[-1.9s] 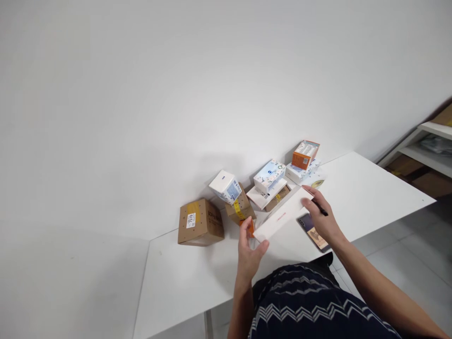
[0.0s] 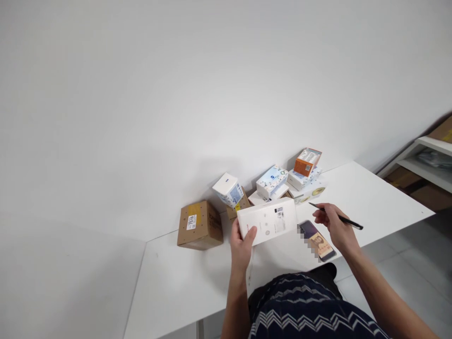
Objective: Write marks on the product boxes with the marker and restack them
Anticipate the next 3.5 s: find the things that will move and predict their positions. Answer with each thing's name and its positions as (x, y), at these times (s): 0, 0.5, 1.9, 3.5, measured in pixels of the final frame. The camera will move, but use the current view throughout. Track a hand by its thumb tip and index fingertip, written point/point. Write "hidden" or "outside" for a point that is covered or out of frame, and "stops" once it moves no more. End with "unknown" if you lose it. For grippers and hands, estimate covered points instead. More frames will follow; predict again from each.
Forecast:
flat white product box: (267, 221) (277, 218) (277, 218) (266, 216)
black marker pen: (338, 217) (321, 221) (361, 204) (307, 206)
left hand: (254, 226)/(245, 215) (256, 225)/(251, 216) (271, 236)/(261, 223) (262, 234)/(252, 223)
right hand: (325, 203)/(316, 206) (304, 216)/(304, 207) (329, 207)/(322, 199) (295, 216)/(294, 225)

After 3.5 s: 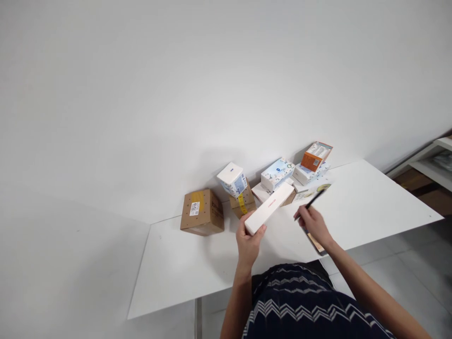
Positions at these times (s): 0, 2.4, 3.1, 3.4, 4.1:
flat white product box: (269, 208) (287, 198) (270, 205) (267, 205) (276, 220)
black marker pen: (311, 202) hidden (290, 231) stops
smartphone in a picture case: (316, 240) (283, 240) (314, 228) (312, 231) (312, 245)
left hand: (264, 225)/(254, 214) (268, 223)/(262, 217) (263, 221)/(253, 211) (259, 221)/(249, 209) (256, 222)/(254, 216)
right hand: (298, 211)/(296, 219) (287, 224)/(264, 230) (308, 226)/(311, 219) (308, 234)/(312, 227) (307, 217)/(298, 223)

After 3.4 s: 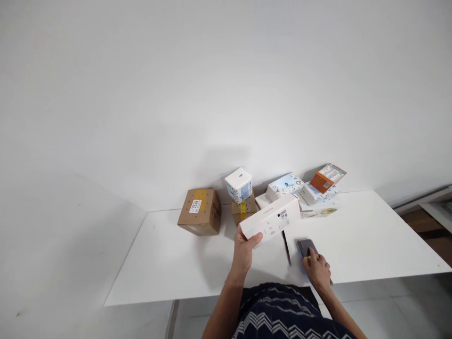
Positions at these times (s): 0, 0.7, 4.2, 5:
flat white product box: (270, 218) (276, 235) (244, 231) (244, 231)
smartphone in a picture case: (310, 254) (310, 271) (321, 234) (367, 261)
large brown dotted cardboard box labeled 7519: (199, 212) (199, 212) hidden (309, 259)
left hand: (262, 234)/(253, 219) (258, 234)/(256, 228) unknown
right hand: (305, 257)/(310, 250) (309, 240)/(298, 244) (306, 258)/(312, 245) (350, 269)/(327, 259)

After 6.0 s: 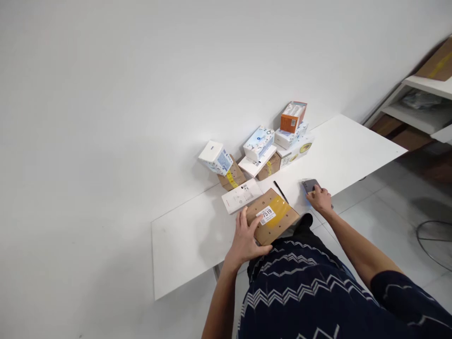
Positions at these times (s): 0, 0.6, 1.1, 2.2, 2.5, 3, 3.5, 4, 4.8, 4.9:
large brown dotted cardboard box labeled 7519: (271, 218) (271, 214) (300, 215) (286, 205) (289, 210) (291, 193) (311, 201) (310, 199) (323, 187) (322, 188)
left hand: (268, 248)/(262, 217) (268, 243)/(250, 211) (268, 226)/(265, 209) (251, 202)/(247, 191) (260, 204)/(257, 189) (266, 205)/(266, 188) (275, 216)/(271, 204) (262, 209)/(261, 196) (274, 192)/(276, 181) (276, 195)/(276, 185)
right hand: (307, 195)/(314, 187) (295, 192)/(293, 192) (324, 206)/(311, 197) (313, 202)/(300, 203) (322, 200)/(303, 202) (331, 201)/(314, 207) (369, 197)/(337, 190) (390, 193)/(345, 185) (394, 194)/(353, 184) unknown

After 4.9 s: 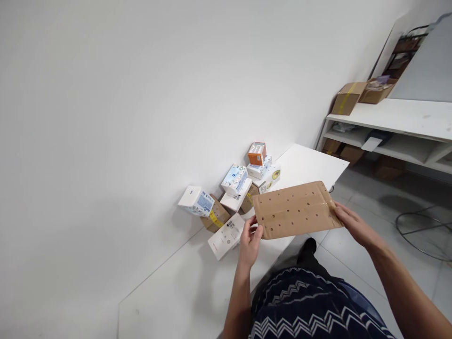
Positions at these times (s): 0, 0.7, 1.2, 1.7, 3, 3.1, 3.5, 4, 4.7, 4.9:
black marker pen: (261, 219) (261, 219) (265, 220) (288, 214) (265, 238) (264, 238) (273, 226) (270, 221) stops
large brown dotted cardboard box labeled 7519: (297, 209) (252, 262) (246, 261) stops
left hand: (260, 226)/(258, 216) (238, 287)/(235, 288) (266, 265)/(267, 259) (265, 258)/(267, 248) (266, 256)/(265, 244) stops

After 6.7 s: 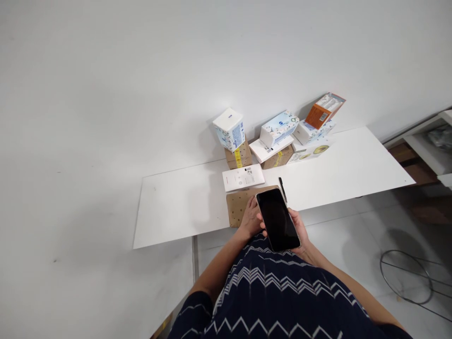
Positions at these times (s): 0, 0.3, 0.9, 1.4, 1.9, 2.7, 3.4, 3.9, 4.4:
smartphone in a picture case: (278, 219) (278, 220) (279, 218) (310, 197) (305, 189) (310, 191) stops
large brown dotted cardboard box labeled 7519: (246, 207) (246, 207) (246, 207) (246, 207) (246, 207) (260, 203) (252, 210) (253, 207) (270, 199)
left hand: (269, 212)/(272, 205) (269, 213)/(271, 205) (268, 212)/(271, 207) (269, 212)/(272, 203) (268, 212)/(271, 203) (238, 203)/(241, 197) (222, 209)/(215, 201) (234, 209)/(224, 194) (242, 203)/(238, 194)
right hand: (285, 208)/(265, 210) (285, 208)/(266, 208) (286, 207)/(266, 207) (319, 191)/(302, 187) (301, 193)/(305, 186) (282, 199)/(279, 198) (279, 206)/(272, 207) (278, 203)/(275, 203) (291, 195)/(281, 199)

